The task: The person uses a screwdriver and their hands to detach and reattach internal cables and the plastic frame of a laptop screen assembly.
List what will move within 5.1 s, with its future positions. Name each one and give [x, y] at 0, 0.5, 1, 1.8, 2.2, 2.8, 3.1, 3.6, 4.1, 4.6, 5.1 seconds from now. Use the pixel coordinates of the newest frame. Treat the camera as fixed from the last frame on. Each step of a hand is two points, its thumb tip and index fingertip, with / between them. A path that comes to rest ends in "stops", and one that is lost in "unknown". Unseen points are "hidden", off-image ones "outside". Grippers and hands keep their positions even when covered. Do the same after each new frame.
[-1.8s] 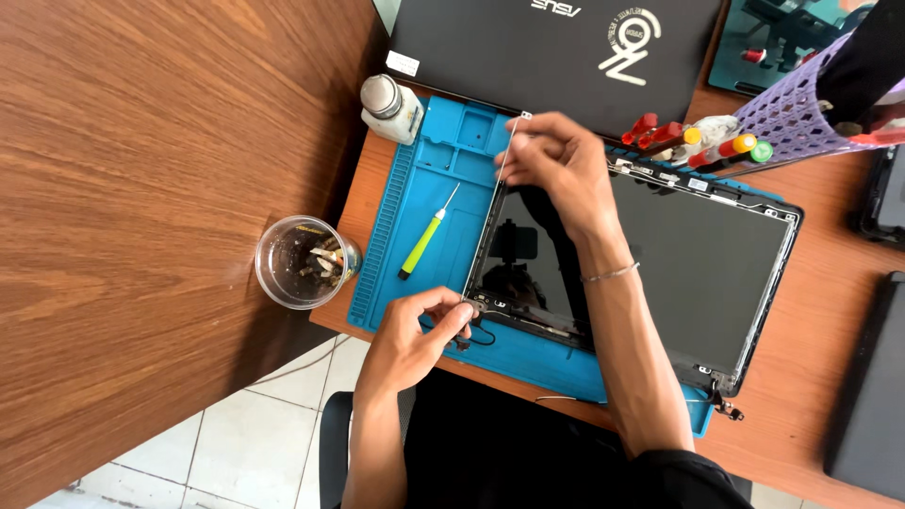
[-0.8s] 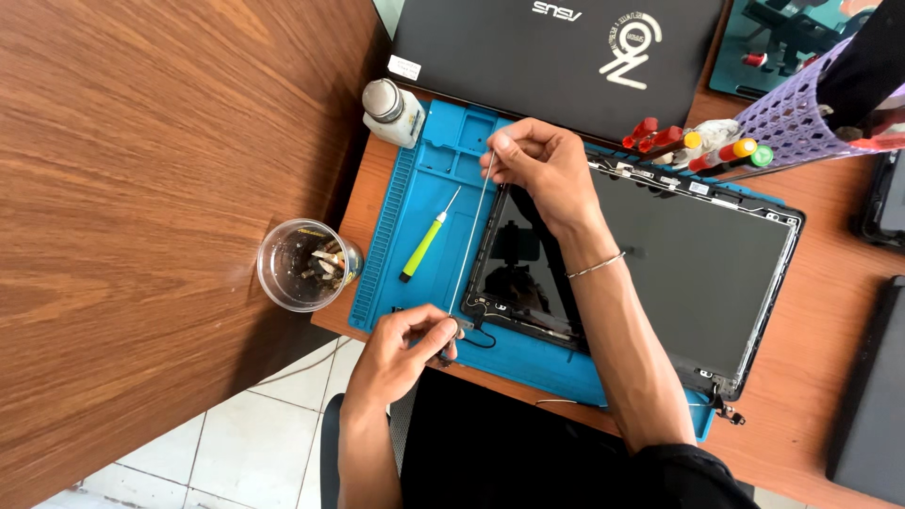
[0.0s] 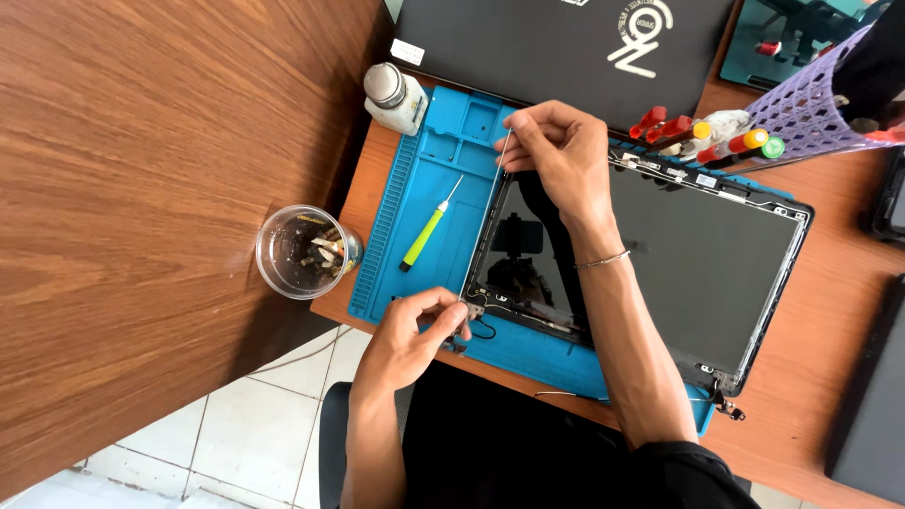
metal hinge with long thin bracket: [482, 226] [486, 230] [481, 227] [488, 232] [483, 235] [483, 225] [499, 218] [543, 209] [588, 190] [574, 199] [554, 197]
left hand: [465, 306]/[468, 321] [479, 313]/[480, 324] [480, 307]/[470, 321] [471, 304]/[458, 332] [465, 301]/[460, 323] [467, 292]/[471, 300] [492, 297]/[499, 294] [513, 311]/[510, 317] [510, 312]/[502, 332] [500, 291]/[498, 314] [465, 276]/[470, 330]
right hand: [515, 109]/[505, 120] [512, 109]/[504, 121] [512, 114]/[508, 125] [520, 142]/[513, 147] [535, 130]/[518, 143] [522, 174]/[505, 159] [494, 246]/[491, 245] [532, 240]/[528, 235] [551, 230]/[551, 228] [535, 231]/[539, 236] [503, 251]/[490, 257]

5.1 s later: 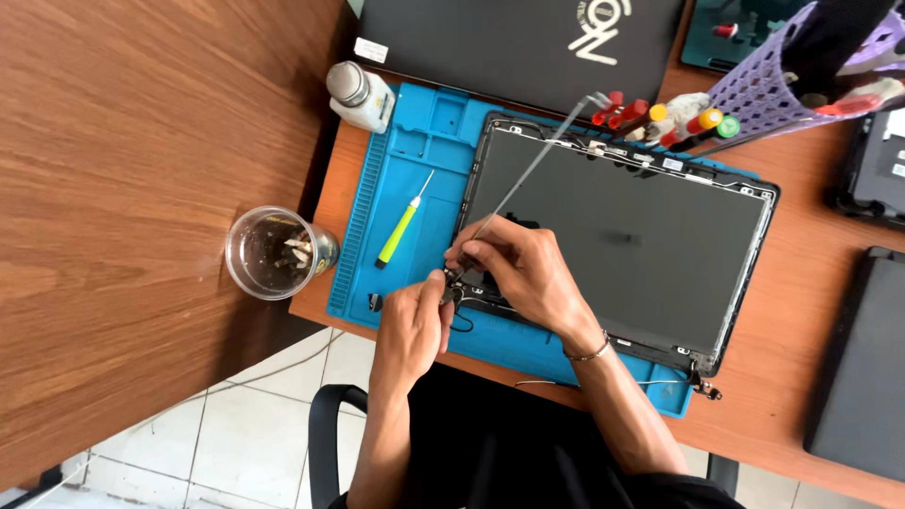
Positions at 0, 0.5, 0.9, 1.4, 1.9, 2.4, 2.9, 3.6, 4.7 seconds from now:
metal hinge with long thin bracket: [518, 184] [501, 197] [516, 185] [536, 199] [554, 212] [575, 240] [636, 262] [715, 281] outside
left hand: [437, 268]/[447, 322] [443, 271]/[446, 298] [451, 278]/[441, 302] [428, 263]/[424, 303] [434, 275]/[426, 305] [445, 267]/[438, 285] [521, 278]/[522, 254] [603, 254]/[607, 239] outside
right hand: [470, 240]/[458, 247] [464, 247]/[454, 255] [470, 232]/[457, 240] [467, 251]/[460, 248] [525, 228]/[517, 224] [681, 217]/[679, 215] [756, 259]/[754, 255] [829, 312]/[827, 307] outside

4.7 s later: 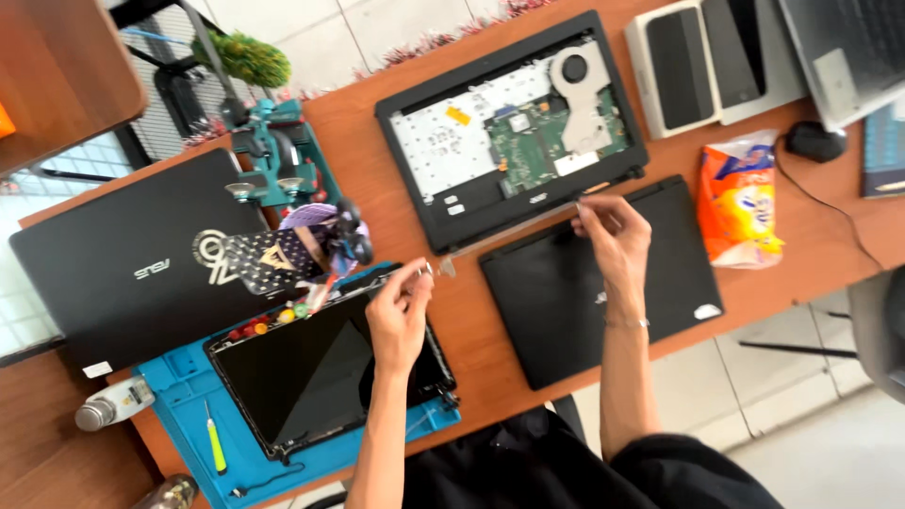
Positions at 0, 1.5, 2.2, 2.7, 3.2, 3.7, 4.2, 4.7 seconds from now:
metal hinge with long thin bracket: [509, 230] [463, 222] stops
laptop screen assembly: [328, 365] [328, 365] [370, 334] [362, 343] [368, 342] [366, 337] [367, 333] [381, 322]
lime-green screwdriver: [215, 440] [215, 440] [215, 440] [215, 440] [215, 440] [215, 440] [215, 440] [246, 407]
left hand: [427, 280]/[424, 263] [360, 328]/[361, 328] [282, 345]/[277, 336] [266, 373]/[263, 363] [267, 396]/[264, 378] [259, 396]/[259, 382] [256, 396]/[257, 381] [256, 398]/[242, 395]
right hand: [584, 206]/[582, 200] [511, 265]/[508, 271] [454, 313]/[458, 294] [446, 318]/[449, 292] [454, 306]/[451, 280] stops

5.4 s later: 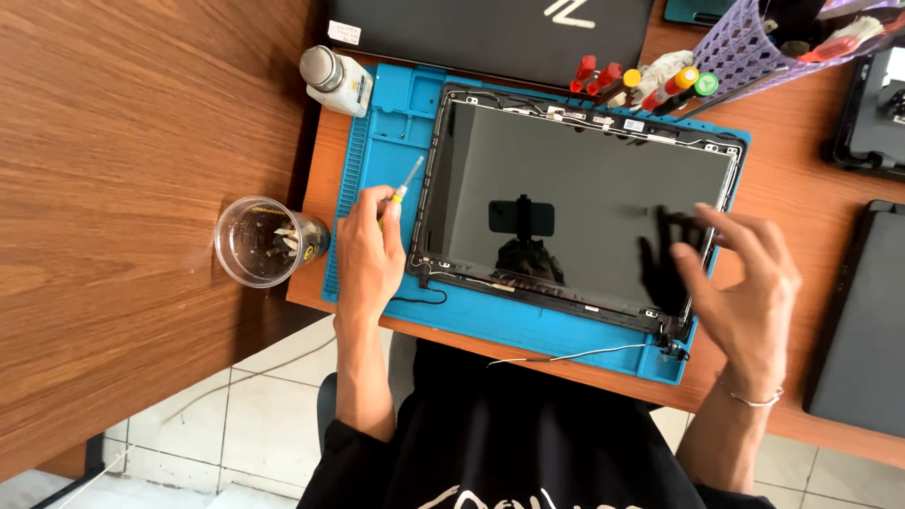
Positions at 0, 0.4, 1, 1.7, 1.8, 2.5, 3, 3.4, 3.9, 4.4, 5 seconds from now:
lime-green screwdriver: [394, 202] [396, 197] [390, 99] [391, 122] [391, 123] [426, 69] [431, 65] [441, 63] hidden hidden hidden
left hand: [397, 203]/[392, 196] [404, 201]/[400, 178] [386, 114]/[391, 128] [389, 139]/[399, 154] [390, 135]/[401, 150] [434, 81]/[422, 83] [439, 75]/[427, 78] [440, 72]/[429, 73] [440, 77]/[446, 70] [450, 85]/[462, 55] [458, 71]/[460, 52]
right hand: [679, 248]/[703, 214] [542, 226]/[548, 175] [472, 134]/[475, 59] [479, 146]/[486, 71] [482, 150]/[490, 75] [483, 145]/[484, 95] stops

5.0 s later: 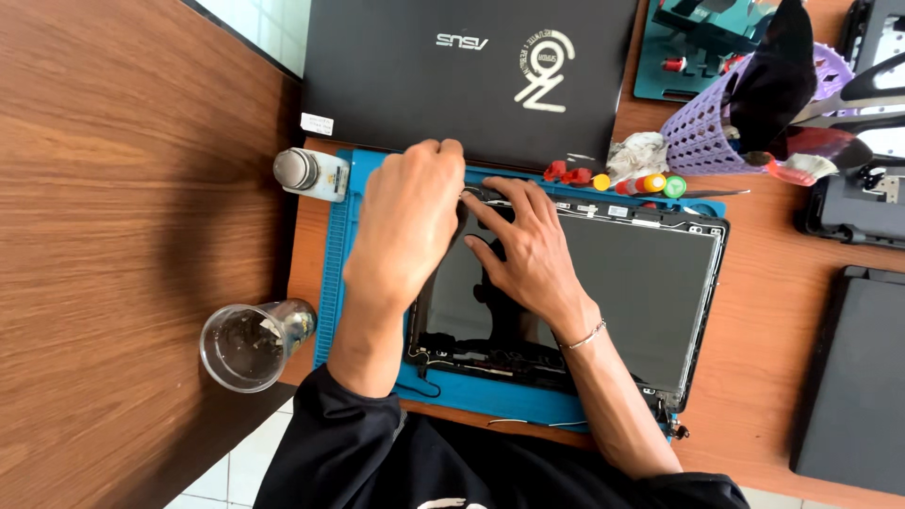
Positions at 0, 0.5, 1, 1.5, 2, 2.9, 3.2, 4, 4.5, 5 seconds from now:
left hand: [441, 186]/[442, 171] [428, 180]/[421, 172] [441, 181]/[426, 174] [442, 178]/[429, 171] [422, 190]/[431, 171] [443, 189]/[432, 171] [439, 194]/[443, 175] [442, 209]/[451, 178] [440, 197]/[460, 162] [453, 177]/[452, 157]

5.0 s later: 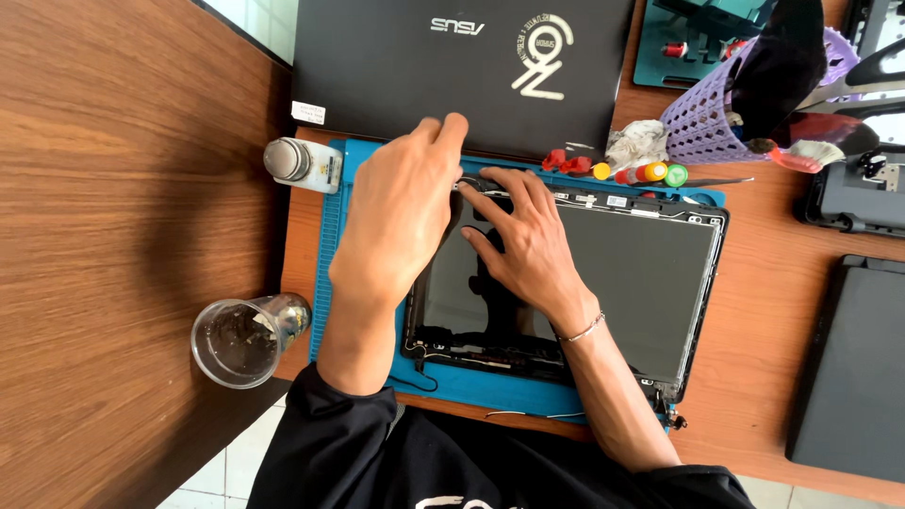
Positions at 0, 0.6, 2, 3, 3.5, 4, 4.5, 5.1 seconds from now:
left hand: [449, 166]/[449, 145] [417, 183]/[425, 160] [436, 167]/[411, 174] [336, 193]/[325, 196] [317, 206]/[319, 200] [325, 189]/[316, 193] [358, 180]/[346, 185] [364, 176]/[349, 179]
right hand: [468, 235]/[463, 187] [466, 235]/[464, 188] [468, 235]/[464, 189] [419, 229]/[415, 193] [366, 212]/[366, 205] [401, 201]/[394, 167] [405, 205]/[407, 163] [405, 207]/[405, 163]

